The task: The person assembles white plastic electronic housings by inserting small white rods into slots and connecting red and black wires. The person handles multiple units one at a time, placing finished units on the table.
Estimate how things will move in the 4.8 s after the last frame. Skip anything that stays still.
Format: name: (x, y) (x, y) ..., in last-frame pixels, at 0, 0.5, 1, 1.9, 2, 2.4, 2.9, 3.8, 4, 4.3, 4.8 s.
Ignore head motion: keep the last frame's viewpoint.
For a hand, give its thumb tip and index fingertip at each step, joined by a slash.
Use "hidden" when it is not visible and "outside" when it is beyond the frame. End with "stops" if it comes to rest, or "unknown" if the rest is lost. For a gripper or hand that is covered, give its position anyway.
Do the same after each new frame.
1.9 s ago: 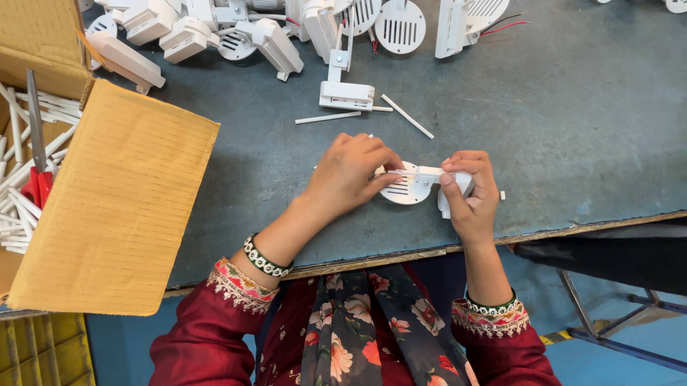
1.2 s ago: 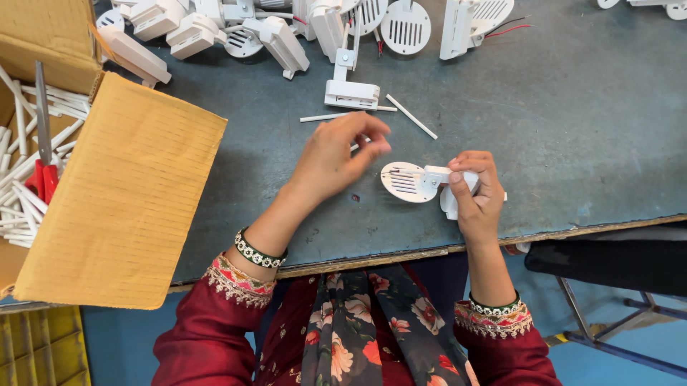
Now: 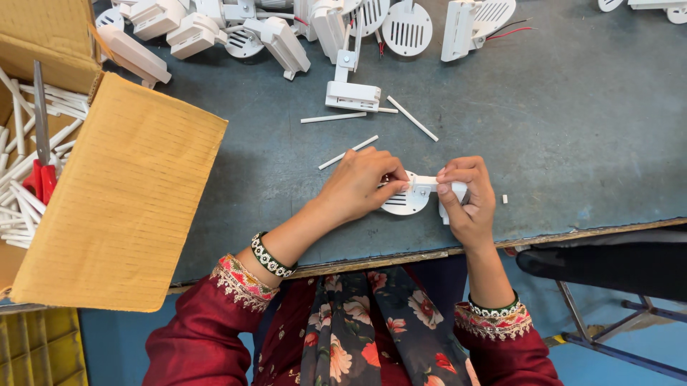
white plastic housing with round slotted plate: (428, 191) (431, 193) (427, 193) (432, 190) (433, 187) (482, 167) (480, 179) (460, 200) (457, 203) (454, 216) (509, 172)
left hand: (407, 188)/(400, 183) (409, 189)/(403, 180) (403, 181)/(398, 182) (404, 188)/(396, 182) (409, 187)/(404, 175) outside outside (407, 185)/(406, 180) (411, 189)/(412, 185) (413, 195)/(422, 192) (378, 144)/(380, 131)
right hand: (439, 183)/(443, 179) (442, 184)/(443, 178) (439, 183)/(442, 176) (432, 186)/(434, 175) (430, 185)/(433, 174) (490, 161)/(492, 154) (500, 173)/(500, 166) (481, 194)/(484, 184) (482, 201)/(487, 190) (483, 208)/(484, 197) (525, 172)/(528, 167)

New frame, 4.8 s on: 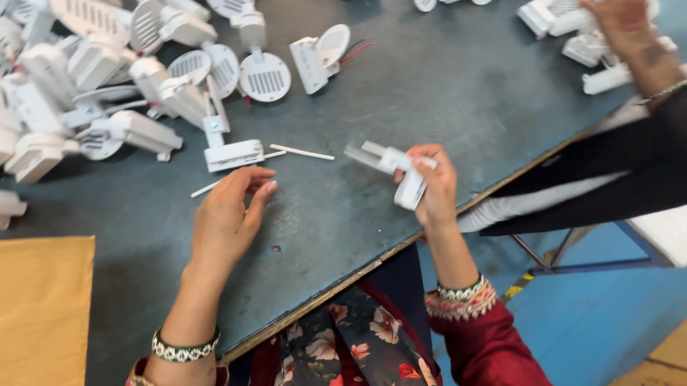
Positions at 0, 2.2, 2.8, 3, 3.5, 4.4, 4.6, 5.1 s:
white plastic housing with round slotted plate: (398, 169) (490, 63) stops
white slotted housing with red and black wires: (318, 58) hidden (333, 42) (318, 45) (339, 141) (306, 144) stops
small white rod: hidden (245, 189) (230, 173) (227, 169) (218, 164) (207, 172) (208, 172) (216, 176)
left hand: (272, 188)/(269, 176) (252, 191)/(243, 183) (231, 165)/(232, 144) (230, 159)/(230, 139) (219, 158)/(215, 150) (208, 163)/(200, 157) (208, 163)/(201, 157) (242, 173)/(220, 164)

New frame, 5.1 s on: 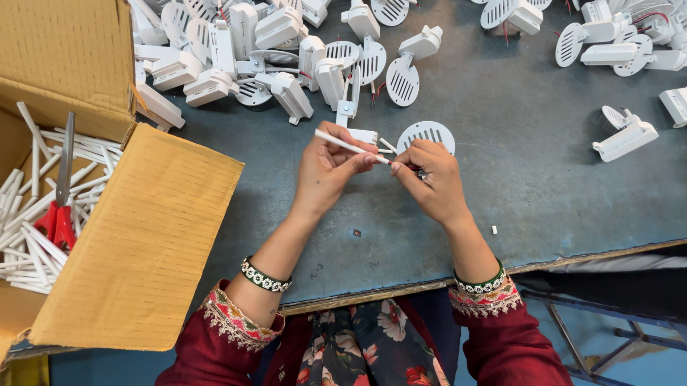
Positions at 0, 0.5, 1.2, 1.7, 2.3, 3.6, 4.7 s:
white slotted housing with red and black wires: (426, 148) (419, 176) (415, 179) (416, 179) (411, 182) (416, 179) (415, 178)
small white rod: (351, 147) (354, 154) (374, 176) (370, 180) (368, 191) (385, 189) (378, 178)
left hand: (366, 152)/(350, 139) (371, 158)/(363, 152) (389, 183)/(384, 176) (398, 191)/(387, 183) (399, 195)/(389, 190) (405, 193)/(395, 184) (398, 189)/(395, 184)
right hand: (395, 167)/(400, 170) (407, 190)/(422, 145) (396, 200)/(411, 172) (394, 201)/(411, 171) (391, 209)/(404, 177) (394, 201)/(410, 172) (392, 203)/(408, 173)

